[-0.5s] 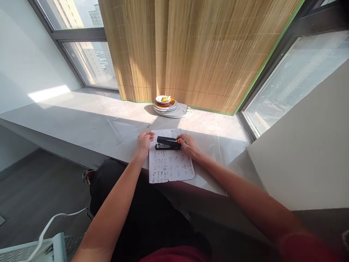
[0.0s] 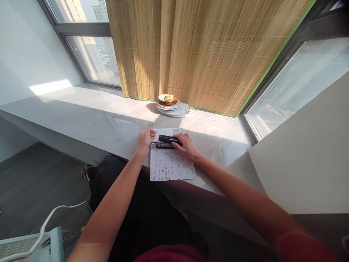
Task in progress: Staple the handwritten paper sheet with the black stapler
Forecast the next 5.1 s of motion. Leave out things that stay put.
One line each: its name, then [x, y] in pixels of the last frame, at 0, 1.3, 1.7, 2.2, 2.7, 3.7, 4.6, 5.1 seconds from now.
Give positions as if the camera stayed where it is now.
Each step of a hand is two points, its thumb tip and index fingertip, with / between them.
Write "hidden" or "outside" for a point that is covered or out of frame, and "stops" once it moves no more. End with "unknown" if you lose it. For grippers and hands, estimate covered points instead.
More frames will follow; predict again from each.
black stapler: [170, 141] [174, 142] [176, 145] [176, 144] [173, 143] stops
left hand: [150, 131]/[154, 132] [150, 121]/[150, 122] [172, 143]/[173, 143] [173, 144]/[172, 144] [150, 124]/[152, 120] [152, 123]/[152, 128] [161, 142]/[163, 142] [163, 143]/[163, 144]
right hand: [173, 142]/[172, 139] [174, 146]/[177, 143] [171, 147]/[169, 141] [174, 142]/[173, 144] [196, 135]/[191, 134] [174, 142]/[171, 136] [172, 146]/[168, 137] [173, 146]/[167, 137]

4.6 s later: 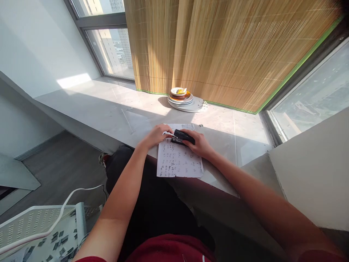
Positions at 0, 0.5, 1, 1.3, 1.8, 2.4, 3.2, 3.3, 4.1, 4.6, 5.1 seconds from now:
black stapler: [183, 137] [182, 137] [182, 137] [187, 137] [190, 137] [193, 137] [181, 140] [186, 142] [180, 139] stops
handwritten paper sheet: [179, 152] [179, 152] [179, 152] [179, 152] [179, 152] [179, 152] [185, 153] [187, 156] [183, 156] [167, 150] [180, 151]
left hand: [171, 136]/[174, 136] [173, 137]/[174, 138] [174, 138]/[174, 138] [173, 138]/[172, 139] [174, 139]/[176, 138] [173, 139]/[175, 139] [171, 130]/[170, 128] [169, 129]/[170, 129] [165, 126]/[168, 127] [153, 121]/[157, 121] [163, 130]/[167, 129]
right hand: [183, 141]/[179, 131] [183, 141]/[178, 131] [183, 141]/[179, 131] [186, 139]/[183, 131] [189, 139]/[187, 131] [192, 139]/[189, 131] [182, 143]/[178, 134] [185, 146]/[184, 141] [174, 132]/[175, 124] [161, 128]/[158, 121] [169, 129]/[167, 121]

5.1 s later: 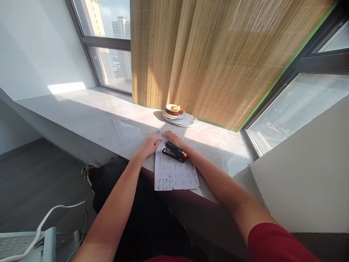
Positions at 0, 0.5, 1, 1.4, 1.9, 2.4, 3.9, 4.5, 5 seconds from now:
black stapler: [174, 151] [174, 151] [180, 149] [203, 150] [195, 152] [198, 152] [191, 154] [206, 141] [175, 151]
left hand: [158, 142]/[162, 142] [158, 144]/[161, 143] [158, 143]/[162, 143] [170, 149]/[174, 148] [176, 160]/[190, 159] [177, 165]/[191, 164] [178, 167]/[191, 162] [181, 163]/[189, 162] [158, 134]/[163, 138]
right hand: [164, 141]/[162, 134] [183, 150]/[179, 148] [183, 153]/[177, 142] [201, 153]/[199, 150] [191, 153]/[187, 151] [194, 150]/[191, 150] [187, 155]/[185, 157] [203, 143]/[208, 144] [176, 154]/[175, 147]

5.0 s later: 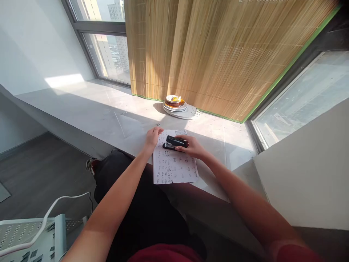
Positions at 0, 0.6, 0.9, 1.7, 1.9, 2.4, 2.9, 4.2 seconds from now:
black stapler: [176, 143] [175, 145] [176, 143] [180, 135] [180, 139] [175, 137] [179, 141] [177, 140]
left hand: [158, 126]/[163, 131] [155, 126]/[160, 129] [154, 123]/[159, 127] [157, 125]/[159, 123] [157, 120]/[158, 119] [179, 145]/[182, 135] [160, 122]/[162, 124] [163, 131]/[163, 129]
right hand: [175, 147]/[175, 140] [185, 144]/[180, 139] [178, 146]/[175, 140] [180, 140]/[183, 135] [179, 143]/[181, 137] [173, 145]/[169, 143] [198, 131]/[195, 132] [176, 145]/[175, 134]

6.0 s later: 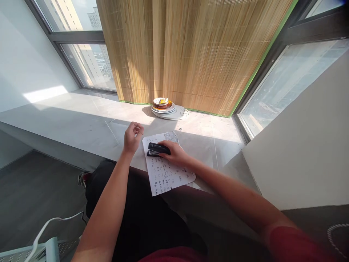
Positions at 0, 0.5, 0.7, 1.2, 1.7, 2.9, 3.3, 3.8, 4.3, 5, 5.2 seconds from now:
black stapler: [159, 150] [183, 155] [153, 145] [153, 145] [153, 145] [182, 138] [196, 142] [192, 146] [190, 145] [184, 146] [184, 146]
handwritten paper sheet: [167, 163] [189, 168] [189, 167] [162, 154] [159, 156] [164, 157] stops
left hand: [143, 126]/[141, 129] [147, 130]/[147, 133] [147, 130]/[147, 133] [143, 128]/[143, 131] [140, 128]/[141, 131] [148, 141]/[150, 140] [165, 145]/[168, 145] [173, 159]/[182, 157] [172, 160]/[184, 155] stops
right hand: [160, 153]/[156, 146] [186, 148]/[184, 147] [185, 142]/[182, 137] [160, 134]/[160, 128] [157, 136]/[159, 126] [184, 141]/[180, 134] [199, 145]/[192, 140] [193, 148]/[186, 142] [190, 147]/[184, 141] [187, 147]/[177, 141] [187, 147]/[177, 142]

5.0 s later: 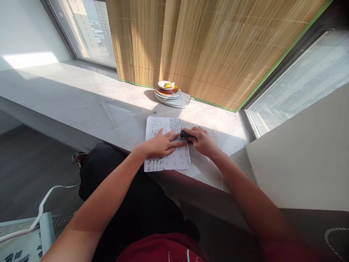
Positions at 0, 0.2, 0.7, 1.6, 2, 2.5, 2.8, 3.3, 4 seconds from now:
black stapler: [188, 136] [187, 136] [185, 136] [166, 138] [168, 138] [170, 139] [173, 135] [176, 137] [169, 140]
left hand: [175, 149]/[187, 143] [175, 149]/[187, 144] [174, 149]/[186, 144] [154, 120]/[158, 124] [149, 120]/[152, 121] [148, 119]/[151, 120] [155, 117]/[163, 121] [149, 117]/[148, 113] [170, 131]/[167, 122]
right hand: [191, 137]/[180, 130] [191, 138]/[180, 131] [189, 139]/[181, 131] [176, 137]/[174, 130] [179, 135]/[174, 135] [172, 143]/[170, 137] [178, 143]/[169, 141] [177, 140]/[177, 134] [172, 144]/[163, 136]

